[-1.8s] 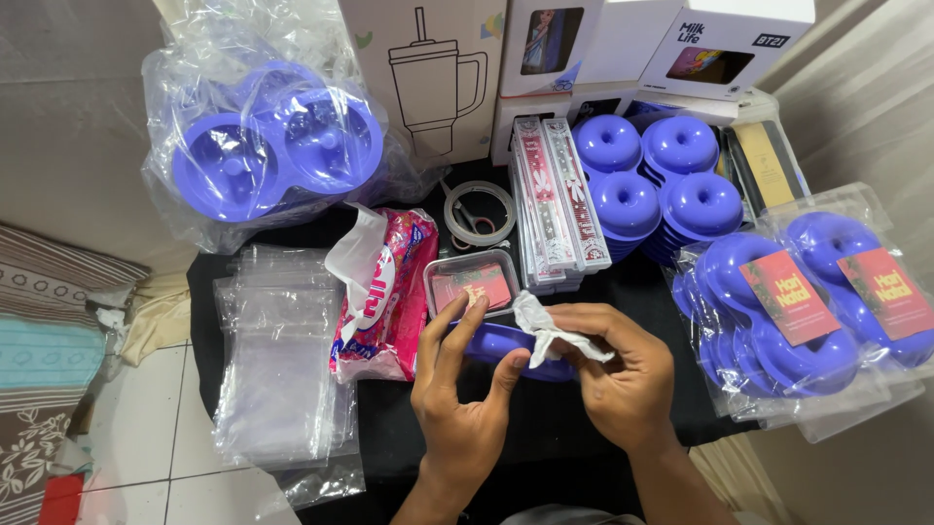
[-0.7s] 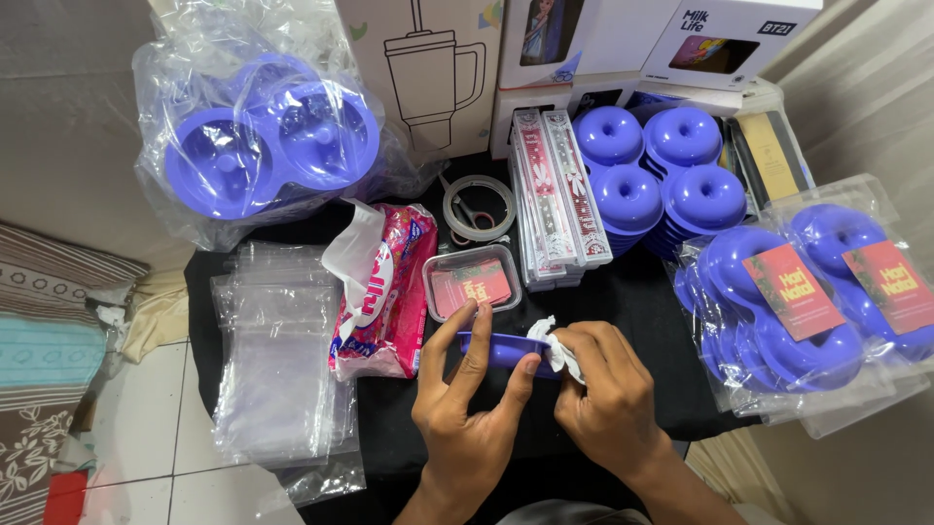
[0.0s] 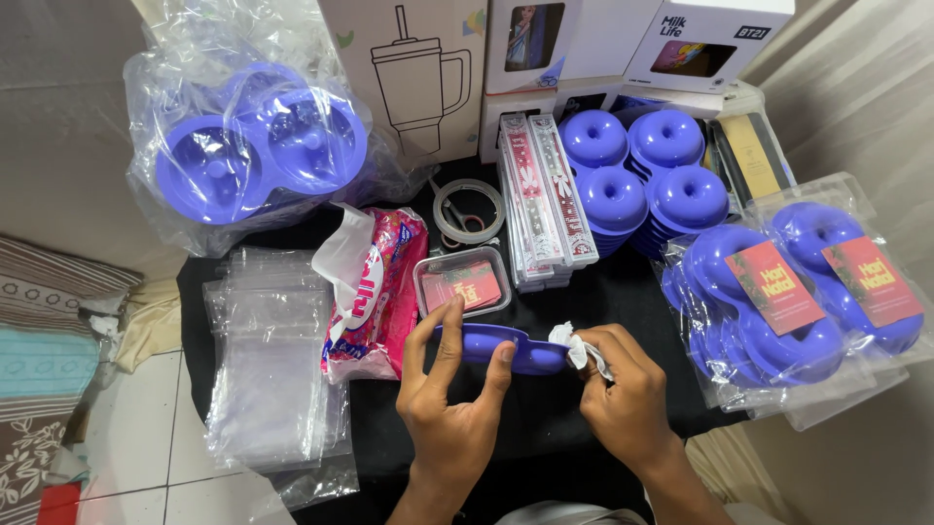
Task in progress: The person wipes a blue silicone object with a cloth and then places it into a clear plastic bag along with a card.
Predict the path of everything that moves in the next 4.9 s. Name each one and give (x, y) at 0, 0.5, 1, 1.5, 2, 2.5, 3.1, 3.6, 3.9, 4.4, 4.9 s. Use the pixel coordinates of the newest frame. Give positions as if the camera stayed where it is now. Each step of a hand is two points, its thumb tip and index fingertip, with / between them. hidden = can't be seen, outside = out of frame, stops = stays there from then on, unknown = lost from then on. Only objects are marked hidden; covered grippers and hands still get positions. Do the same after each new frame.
blue two-cavity silicone donut mold: (505, 350) (511, 348) (518, 386) (492, 376) (526, 385) (543, 387) (536, 397) (520, 393) (525, 394) (524, 378) (542, 387)
crumpled white tissue: (578, 350) (599, 351) (590, 370) (543, 378) (531, 360) (558, 334) (550, 365) (598, 332) (535, 328) (572, 378) (573, 356)
left hand: (504, 345)/(457, 301) (518, 361)/(441, 302) (439, 353)/(460, 319) (470, 342)/(489, 309) (490, 331)/(516, 287) (521, 353)/(531, 295) (516, 346)/(539, 299) (490, 338)/(520, 297) (503, 345)/(522, 298) (497, 343)/(510, 290) (531, 355)/(542, 300)
right hand: (594, 357)/(573, 345) (622, 352)/(597, 350) (595, 396)/(592, 376) (566, 371)/(552, 384) (551, 358)/(529, 355) (569, 331)/(551, 315) (538, 380)/(540, 342) (619, 324)/(599, 326) (549, 331)/(540, 322) (576, 367)/(575, 394) (551, 335)/(547, 338)

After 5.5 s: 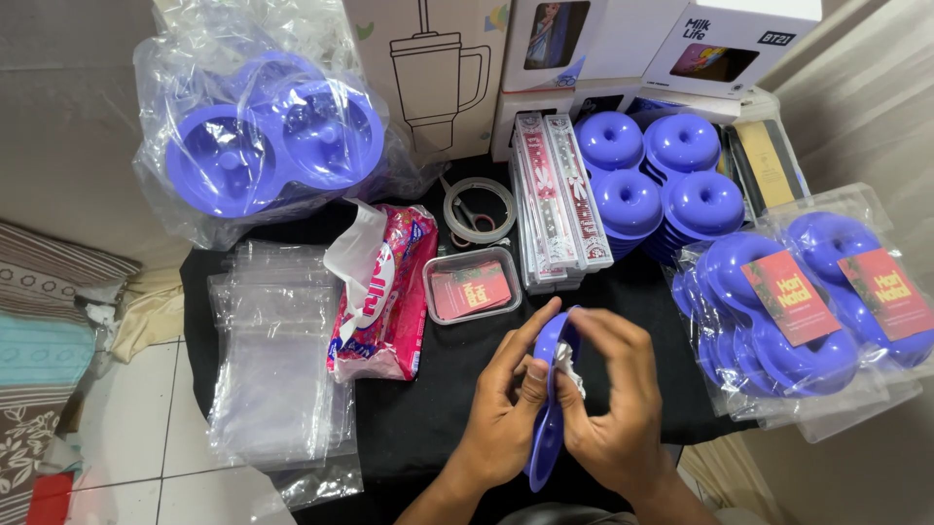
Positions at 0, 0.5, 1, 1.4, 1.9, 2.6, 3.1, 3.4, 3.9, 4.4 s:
blue two-cavity silicone donut mold: (550, 400) (538, 397) (541, 399) (542, 402) (544, 402) (541, 377) (526, 385) (537, 388) (565, 416) (548, 412)
crumpled white tissue: (568, 369) (585, 380) (609, 389) (632, 378) (613, 366) (584, 361) (556, 379) (555, 364) (584, 321) (534, 397)
left hand: (543, 363)/(553, 304) (512, 364)/(527, 304) (507, 340)/(540, 304) (523, 343)/(549, 311) (525, 340)/(548, 313) (504, 357)/(507, 297) (482, 364)/(487, 301) (502, 374)/(507, 308) (542, 369)/(558, 310) (523, 349)/(549, 304)
right hand: (562, 369)/(579, 317) (606, 362)/(581, 366) (607, 381)/(561, 368) (628, 359)/(577, 338) (607, 361)/(560, 333) (568, 360)/(574, 304) (576, 381)/(560, 368) (564, 362)/(565, 354) (588, 326)/(576, 338) (557, 417)/(534, 423)

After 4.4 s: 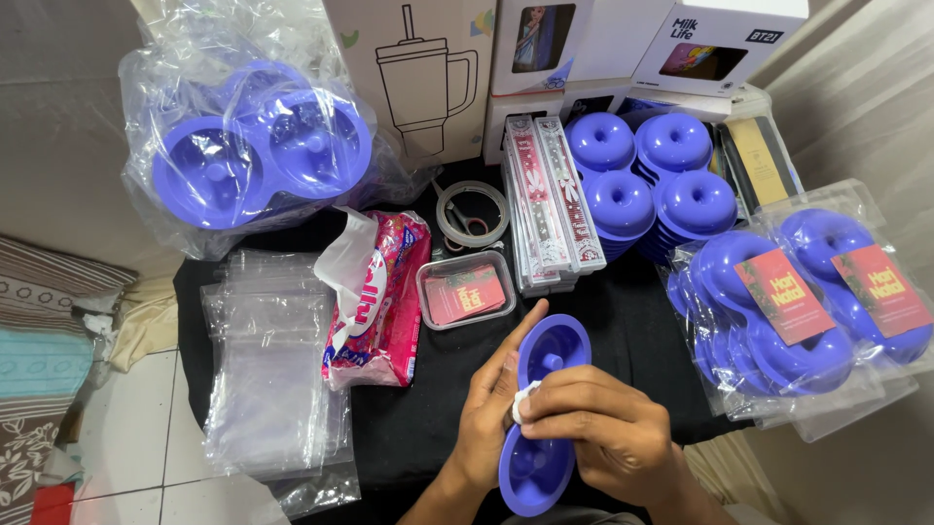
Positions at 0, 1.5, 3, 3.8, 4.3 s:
blue two-cavity silicone donut mold: (541, 417) (494, 389) (515, 395) (493, 379) (499, 385)
crumpled white tissue: (525, 403) (560, 348) (537, 335) (580, 328) (524, 363)
left hand: (515, 354)/(541, 307) (446, 352)/(465, 290) (486, 353)/(499, 297) (436, 356)/(449, 291) (461, 372)/(458, 308)
right hand: (549, 423)/(527, 428) (575, 348)/(578, 311) (532, 365)/(524, 350) (595, 353)/(592, 351) (520, 396)/(517, 379)

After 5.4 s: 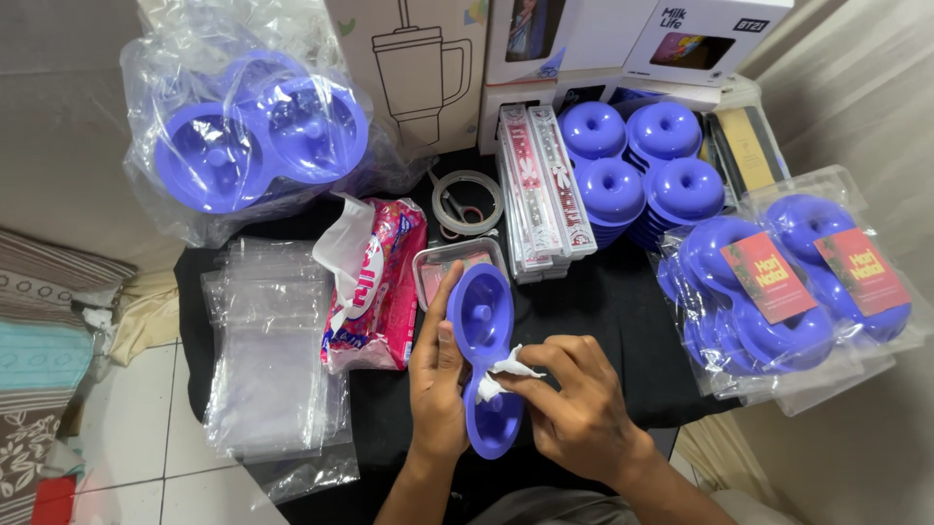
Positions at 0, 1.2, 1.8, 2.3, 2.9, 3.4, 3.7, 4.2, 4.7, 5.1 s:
blue two-cavity silicone donut mold: (486, 362) (486, 372) (488, 348) (482, 330) (486, 305) (487, 307) (498, 313) (527, 348) (484, 312) (497, 312)
crumpled white tissue: (504, 373) (546, 364) (490, 349) (541, 302) (504, 262) (537, 281) (522, 270) (507, 215) (519, 276) (531, 264)
left hand: (447, 324)/(458, 270) (431, 392)/(420, 323) (431, 340)/(431, 282) (418, 304)/(438, 245) (433, 274)/(443, 227) (426, 277)/(435, 231) (445, 285)/(452, 236) (496, 303)/(521, 288) (432, 266)/(453, 229) (456, 266)/(473, 228)
right hand: (521, 383)/(501, 374) (555, 412)/(556, 395) (507, 368)/(496, 337) (559, 295)/(559, 289) (511, 287)/(506, 264) (556, 297)/(552, 276) (533, 282)/(539, 262) (531, 244)/(520, 229) (556, 288)/(522, 293) (555, 275)/(560, 256)

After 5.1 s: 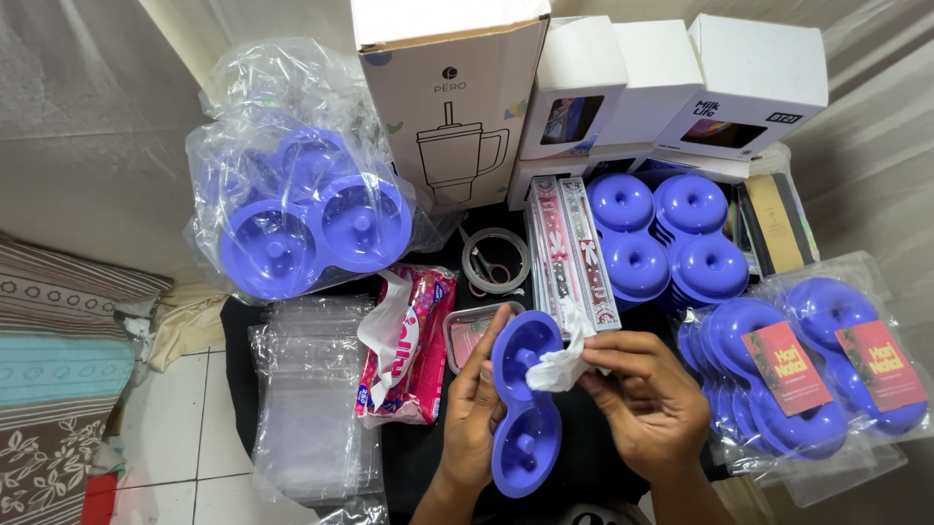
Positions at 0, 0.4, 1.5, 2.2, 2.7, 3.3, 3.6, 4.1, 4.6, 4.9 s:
blue two-cavity silicone donut mold: (527, 404) (525, 413) (529, 418) (538, 422) (522, 415) (531, 429) (525, 414) (530, 412) stops
crumpled white tissue: (560, 362) (535, 356) (525, 385) (533, 360) (571, 355) (521, 367) (551, 392) (537, 358) (541, 356) (544, 371)
left hand: (490, 364)/(504, 311) (494, 376)/(506, 322) (504, 374)/(517, 321) (518, 383)/(528, 333) (488, 372)/(506, 321) (522, 383)/(534, 332) (494, 361)/(517, 318) (502, 362)/(520, 319) (501, 369)/(510, 316) (503, 372)/(513, 318)
right hand: (583, 374)/(588, 358) (542, 364)/(539, 353) (525, 405)/(515, 382) (551, 359)/(550, 354) (573, 353)/(587, 362) (530, 394)/(527, 400) (562, 411)/(594, 426) (547, 369)/(542, 350) (516, 398)/(525, 395) (531, 405)/(536, 402)

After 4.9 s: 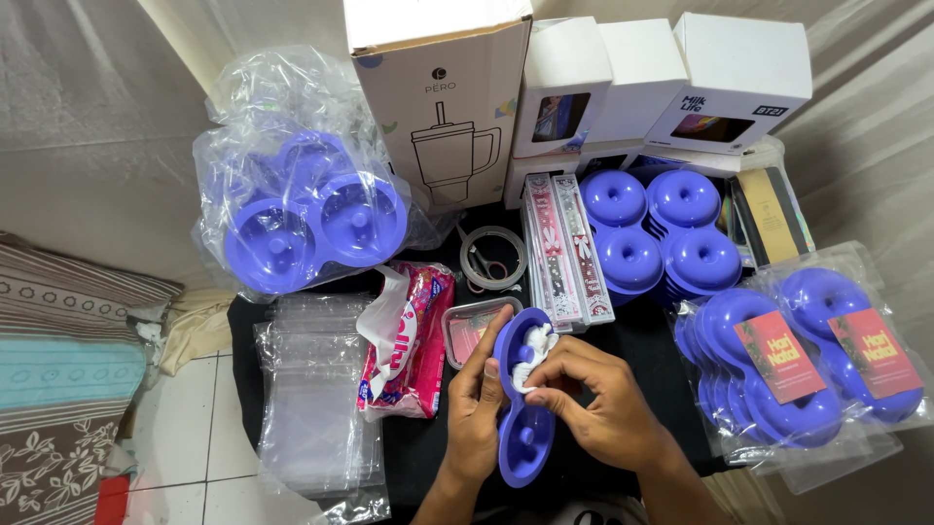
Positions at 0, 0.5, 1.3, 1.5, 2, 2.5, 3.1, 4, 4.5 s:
blue two-cavity silicone donut mold: (525, 398) (503, 387) (536, 384) (539, 383) (565, 408) (514, 419) (550, 394) (540, 398) (537, 390)
crumpled white tissue: (534, 357) (581, 359) (613, 347) stops
left hand: (496, 360)/(507, 310) (452, 357)/(459, 312) (496, 383)/(483, 324) (493, 389)/(476, 328) (435, 351)/(490, 309) (437, 354)/(497, 317) (498, 390)/(490, 358) (490, 418)/(483, 389) unknown
right hand: (524, 393)/(529, 390) (605, 356)/(623, 366) (589, 382)/(519, 399) (611, 373)/(533, 395) (604, 485)/(601, 425) (528, 476)/(557, 437) (602, 380)/(607, 358) (589, 380)/(591, 364) (587, 374)/(590, 359)

